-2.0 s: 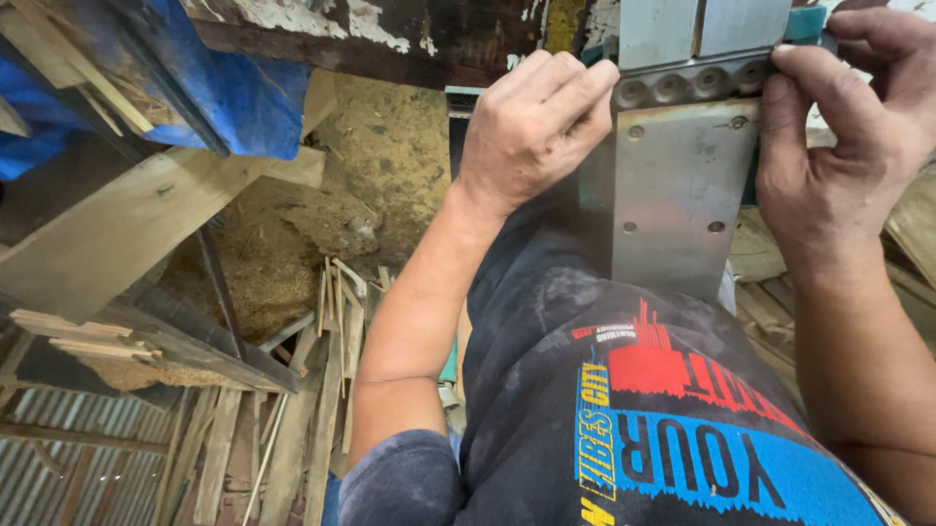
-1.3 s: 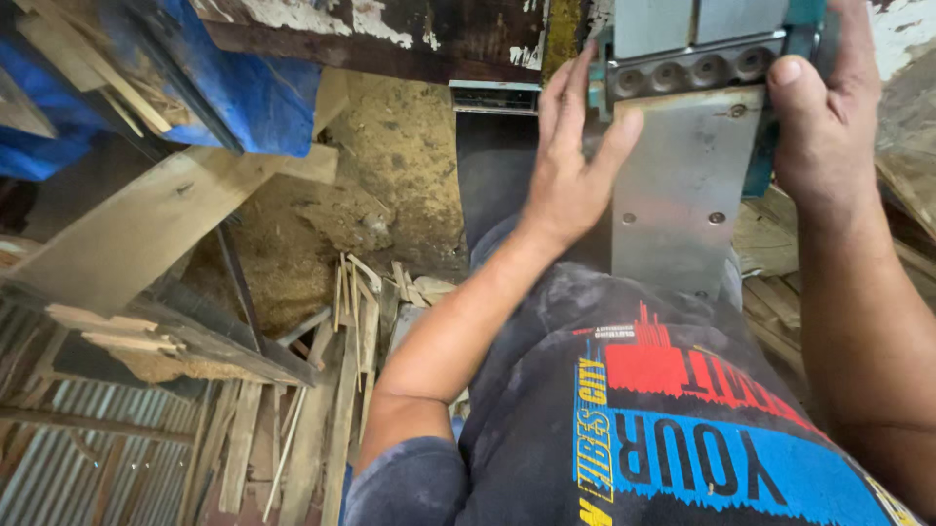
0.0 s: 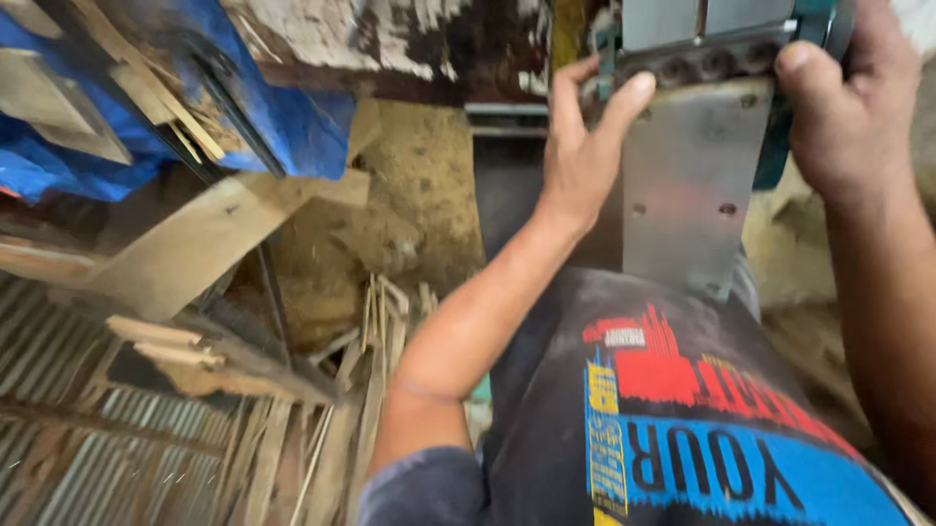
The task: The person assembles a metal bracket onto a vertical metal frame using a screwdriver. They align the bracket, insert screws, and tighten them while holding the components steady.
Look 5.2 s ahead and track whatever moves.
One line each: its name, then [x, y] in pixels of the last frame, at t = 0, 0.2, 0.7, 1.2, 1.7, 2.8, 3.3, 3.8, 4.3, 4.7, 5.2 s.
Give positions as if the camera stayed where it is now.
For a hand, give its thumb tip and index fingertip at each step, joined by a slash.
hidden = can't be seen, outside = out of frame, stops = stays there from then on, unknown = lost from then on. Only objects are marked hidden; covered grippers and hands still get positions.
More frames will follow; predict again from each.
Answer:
teal electric planer with silver base: [702, 111] [693, 105] [699, 110] [694, 107] [688, 107] [691, 111] [690, 112] [668, 134] [678, 112] [682, 116] [686, 121]
dark metal bracket with four holes: [699, 64] [693, 48] [697, 73] [699, 75] [690, 81] [694, 71] [690, 88] [664, 113] [672, 91] [679, 85] [685, 91]
left hand: [644, 99]/[603, 72] [633, 83]/[606, 68] [601, 77]/[600, 56] [604, 79]/[603, 58] [608, 95]/[590, 77] [604, 90]/[587, 74] [616, 95]/[595, 74] unknown
right hand: [786, 63]/[794, 18] [788, 53]/[801, 19] [785, 56]/outside [791, 76]/[803, 64] [788, 74]/[793, 70] [803, 86]/[808, 69] [762, 70]/outside [734, 100]/[749, 22] [741, 81]/[762, 8] [748, 67]/outside [751, 76]/[778, 6]

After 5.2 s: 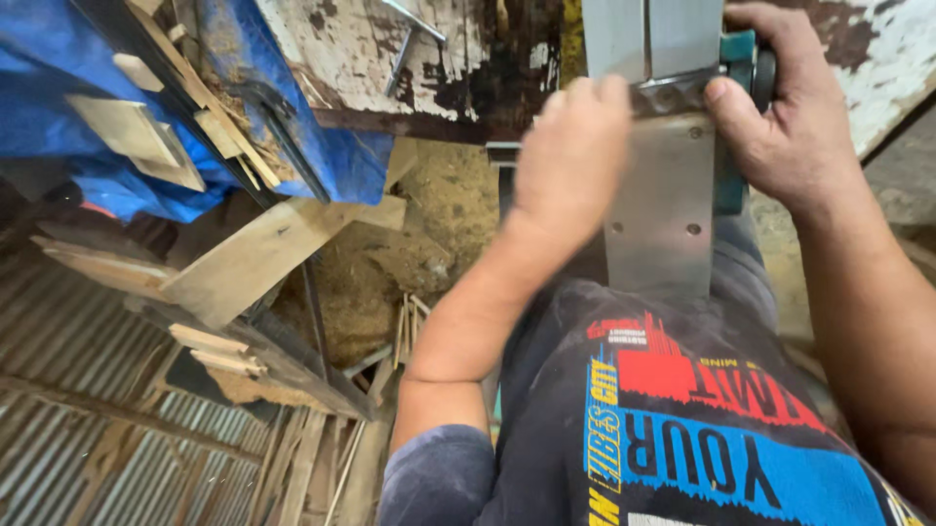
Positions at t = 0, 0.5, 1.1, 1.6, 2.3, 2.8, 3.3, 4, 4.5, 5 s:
teal electric planer with silver base: [663, 126] [660, 124] [658, 113] [660, 119] [661, 114] [655, 120] [669, 100] [676, 109] stops
dark metal bracket with four holes: [661, 98] [652, 98] [651, 86] [656, 93] [656, 89] [645, 100] [659, 80] [711, 77] [705, 80] [700, 83]
right hand: [718, 82]/[739, 19] [716, 78]/[736, 15] [713, 68]/[733, 12] [718, 72]/[736, 9] [717, 68]/[734, 1] [713, 95]/[739, 25] [721, 74]/[745, 4] [737, 98]/[768, 14] [728, 106]/[756, 25] [726, 106]/[750, 28]

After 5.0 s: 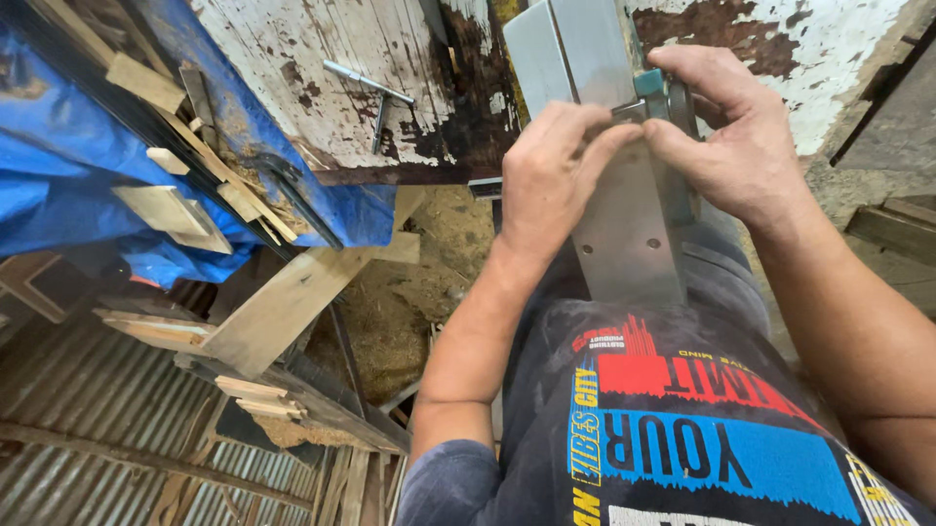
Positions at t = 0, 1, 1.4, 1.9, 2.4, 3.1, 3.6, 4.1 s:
teal electric planer with silver base: [611, 140] [603, 131] [584, 138] [583, 138] [586, 141] [584, 138] [587, 138] [591, 134]
dark metal bracket with four holes: [620, 118] [583, 125] [568, 127] [566, 122] [567, 125] [572, 124] [577, 133] [579, 126]
left hand: [628, 135]/[618, 125] [620, 137]/[611, 105] [522, 142]/[509, 125] [526, 146]/[516, 135] stops
right hand: [650, 132]/[654, 67] [649, 120]/[661, 37] [635, 119]/[608, 111] [641, 122]/[619, 107] [628, 128]/[631, 102] [622, 123]/[630, 99] [622, 138]/[617, 110] [625, 132]/[622, 110]

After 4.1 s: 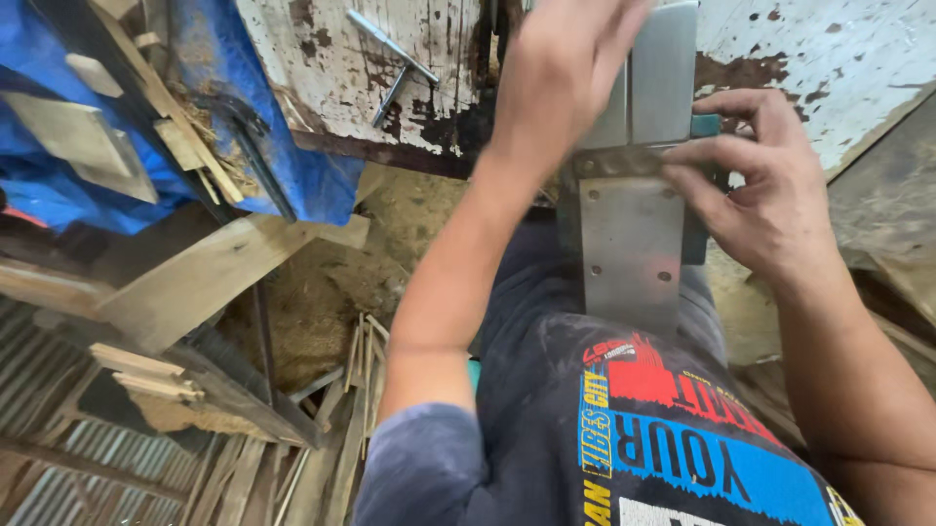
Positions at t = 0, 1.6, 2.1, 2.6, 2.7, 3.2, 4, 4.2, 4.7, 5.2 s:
teal electric planer with silver base: [636, 172] [633, 168] [631, 164] [625, 161] [625, 168] [630, 171] [656, 173] [652, 172] [645, 174] [647, 165]
dark metal bracket with four holes: [626, 162] [634, 155] [634, 153] [632, 149] [633, 153] [627, 158] [667, 157] [659, 157] stops
left hand: [596, 64]/[615, 22] [606, 176]/[604, 147] [604, 167]/[595, 146] [596, 172]/[599, 146] [600, 170]/[604, 142] [642, 231]/[642, 209] [653, 181]/[647, 151] [651, 175]/[642, 161] [645, 176]/[646, 148] [641, 182]/[648, 147]

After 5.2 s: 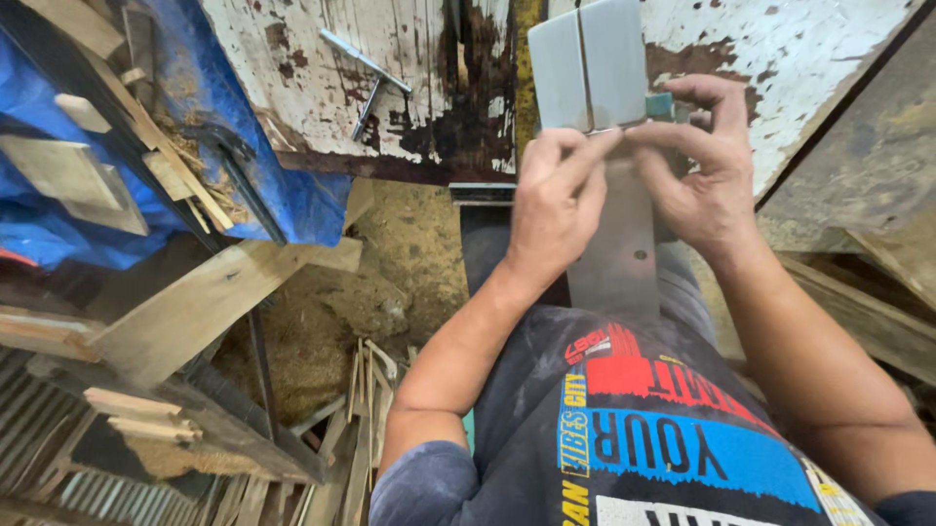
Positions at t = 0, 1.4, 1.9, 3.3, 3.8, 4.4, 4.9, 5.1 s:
teal electric planer with silver base: [605, 153] [608, 171] [604, 174] [622, 184] stops
left hand: [601, 169]/[603, 136] [601, 173]/[604, 151] [600, 176]/[599, 157] [612, 150]/[606, 136] [613, 147]/[601, 142] [614, 146]/[600, 148] [612, 147]/[600, 142] [610, 150]/[604, 136]
right hand: [640, 156]/[636, 145] [636, 170]/[637, 149] [635, 175]/[632, 152] [635, 137]/[649, 123] [632, 141]/[634, 122] [639, 138]/[632, 125] [638, 140]/[633, 129] [633, 142]/[643, 124]

